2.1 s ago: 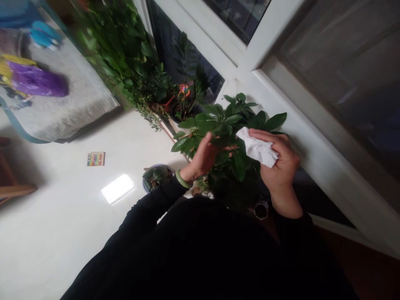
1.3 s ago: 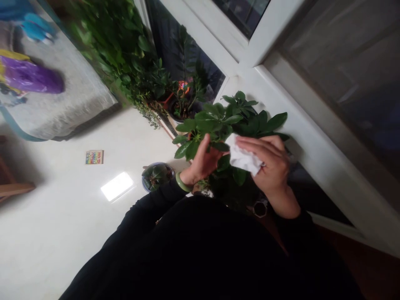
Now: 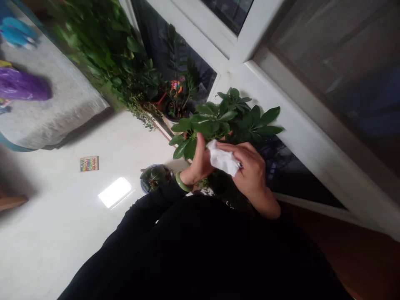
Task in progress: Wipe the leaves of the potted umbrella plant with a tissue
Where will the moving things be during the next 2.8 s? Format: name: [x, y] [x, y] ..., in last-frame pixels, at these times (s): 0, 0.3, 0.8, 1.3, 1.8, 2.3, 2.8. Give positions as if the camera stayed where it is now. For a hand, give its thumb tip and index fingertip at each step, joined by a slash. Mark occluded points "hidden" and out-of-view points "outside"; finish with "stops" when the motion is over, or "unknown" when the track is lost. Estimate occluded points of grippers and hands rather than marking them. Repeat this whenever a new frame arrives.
white tissue: [223, 158] [250, 156] [239, 172] [242, 172] [231, 154] [246, 151] hidden
left hand: [200, 132]/[225, 129] [195, 133]/[227, 127] [197, 132]/[228, 129] [195, 131]/[229, 129] [193, 130]/[227, 126] stops
right hand: [229, 154]/[219, 150] [245, 154]/[239, 152] [232, 169]/[226, 164] [231, 169]/[226, 166] [226, 153]/[218, 150] [241, 152]/[234, 147] unknown

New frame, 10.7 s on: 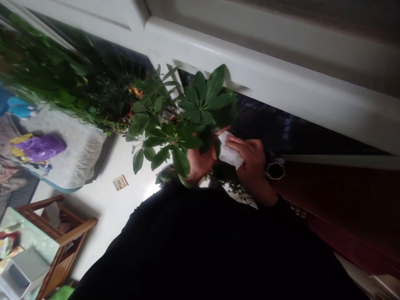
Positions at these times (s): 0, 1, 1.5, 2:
white tissue: [229, 151] [225, 144] [247, 134] [236, 140]
right hand: [237, 153]/[223, 142] [232, 143]/[218, 136] [249, 132]/[239, 126] [237, 137]/[225, 134]

